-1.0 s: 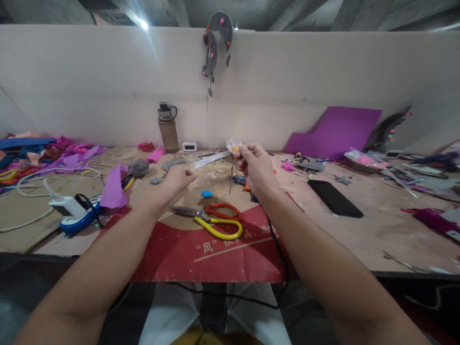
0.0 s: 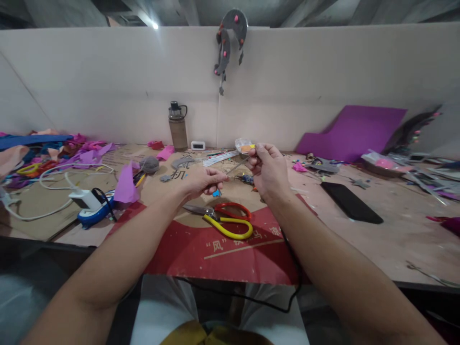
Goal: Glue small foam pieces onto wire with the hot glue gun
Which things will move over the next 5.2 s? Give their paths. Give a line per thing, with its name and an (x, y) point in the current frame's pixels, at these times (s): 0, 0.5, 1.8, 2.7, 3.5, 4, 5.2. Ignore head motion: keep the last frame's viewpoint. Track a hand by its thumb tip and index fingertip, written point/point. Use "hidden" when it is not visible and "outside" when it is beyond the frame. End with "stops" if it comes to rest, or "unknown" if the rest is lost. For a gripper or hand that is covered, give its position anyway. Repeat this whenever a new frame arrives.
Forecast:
left hand: (228, 177)/(227, 182) (225, 183)/(222, 187) (225, 190)/(221, 187) (222, 189)/(218, 185) (211, 182)/(207, 179) (211, 186)/(209, 183) (210, 189)/(208, 190)
right hand: (256, 142)/(259, 148) (258, 141)/(261, 148) (268, 140)/(273, 145) (267, 142)/(274, 146) (260, 145)/(258, 147) (259, 141)/(260, 144) (255, 145)/(259, 149)

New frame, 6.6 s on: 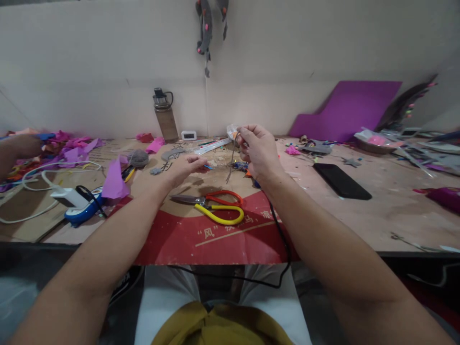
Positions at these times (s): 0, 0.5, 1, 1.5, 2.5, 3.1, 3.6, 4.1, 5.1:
grey yarn strand: (233, 157) (229, 157) (228, 158) (227, 158) (219, 156) (210, 143) (192, 146) (159, 190) (213, 162)
left hand: (209, 161)/(208, 167) (207, 179)/(212, 170) (208, 177)/(211, 167) (209, 180)/(211, 173) (214, 160)/(209, 165) (186, 150)/(184, 154) (167, 138)/(167, 142) unknown
right hand: (238, 128)/(241, 131) (236, 130)/(238, 132) (233, 130)/(237, 134) (234, 132)/(236, 133) (232, 134)/(231, 138) (230, 138)/(230, 142) (213, 152)/(215, 161) (179, 227)/(170, 243) (221, 142)/(225, 145)

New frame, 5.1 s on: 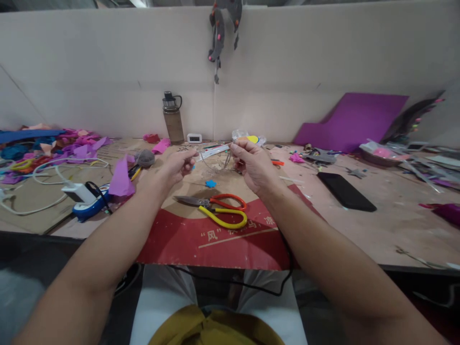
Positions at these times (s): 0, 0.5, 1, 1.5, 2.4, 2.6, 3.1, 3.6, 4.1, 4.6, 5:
grey yarn strand: (219, 165) (223, 172) (222, 150) (225, 142) (233, 153) (234, 155) (237, 156) (228, 161) (246, 162) (236, 164) (232, 167)
left hand: (198, 150)/(197, 155) (224, 161)/(220, 170) (208, 155)/(207, 161) (200, 154)/(199, 156) (216, 168)/(214, 171) (219, 171)/(215, 174) (217, 171)/(217, 176) (201, 132)/(202, 136) (147, 126)/(152, 129) (228, 121)/(241, 139) (231, 133)/(235, 153)
right hand: (229, 146)/(233, 149) (218, 160)/(220, 160) (247, 130)/(248, 136) (255, 127)/(254, 133) (268, 121)/(265, 130) (270, 121)/(267, 129) (263, 123)/(260, 130) (239, 134)/(236, 141) (249, 127)/(245, 133) (239, 134)/(238, 140) (234, 140)/(237, 144)

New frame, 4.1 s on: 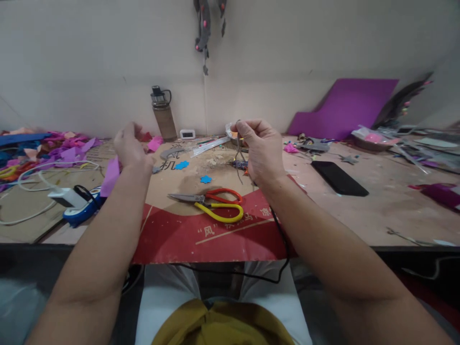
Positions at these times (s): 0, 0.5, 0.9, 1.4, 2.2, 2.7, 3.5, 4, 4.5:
grey yarn strand: (238, 155) (228, 158) (225, 161) (221, 164) (188, 159) (171, 147) (184, 157) (187, 158) (188, 160)
red and yellow handled scissors: (208, 203) (208, 203) (208, 203) (208, 203) (208, 203) (212, 189) (218, 166) stops
left hand: (134, 123)/(139, 126) (217, 113)/(232, 132) (221, 126)/(227, 147) (228, 139)/(221, 149) (181, 126)/(180, 127) (165, 129)/(164, 129) (179, 132)/(182, 136) (188, 136)/(186, 142) (192, 140)/(191, 145)
right hand: (239, 118)/(236, 125) (229, 127)/(229, 133) (225, 133)/(228, 137) (223, 131)/(224, 135) (193, 188)/(194, 197) unknown

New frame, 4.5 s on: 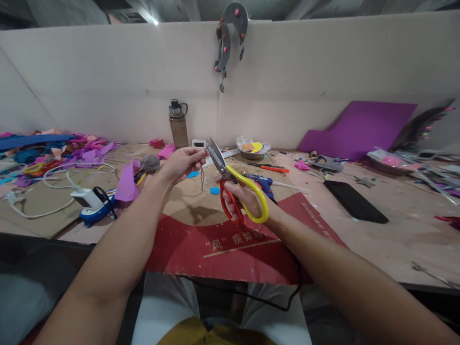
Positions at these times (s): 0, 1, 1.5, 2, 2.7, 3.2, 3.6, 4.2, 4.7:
grey yarn strand: (202, 171) (182, 161) hidden hidden hidden hidden hidden hidden hidden
red and yellow handled scissors: (231, 178) (211, 221) (205, 226) stops
grey foam flower: (169, 176) (169, 176) (169, 176) (191, 177) (219, 177) (216, 174) (218, 171) (214, 174) (213, 173)
grey foam flower: hidden hidden hidden hidden hidden hidden (225, 173) (226, 182) (227, 186)
left hand: (208, 152)/(206, 157) (188, 140)/(188, 144) (168, 164)/(166, 163) (173, 176)/(167, 168) (219, 177)/(214, 176) (219, 172)/(214, 177) (217, 176)/(216, 172) (214, 176)/(207, 172) (212, 176)/(209, 172)
right hand: (224, 182)/(216, 181) (222, 225)/(215, 211) (216, 220)/(208, 219) (227, 189)/(225, 189) (224, 184)/(221, 191) (216, 181)/(214, 177) (221, 177)/(223, 175) (226, 187)/(223, 180) (230, 190)/(229, 186)

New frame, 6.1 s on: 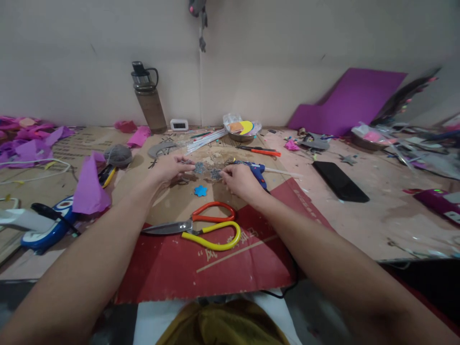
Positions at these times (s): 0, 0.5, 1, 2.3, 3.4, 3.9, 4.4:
grey foam flower: (216, 173) (212, 175) (213, 172) (216, 179) (215, 185) stops

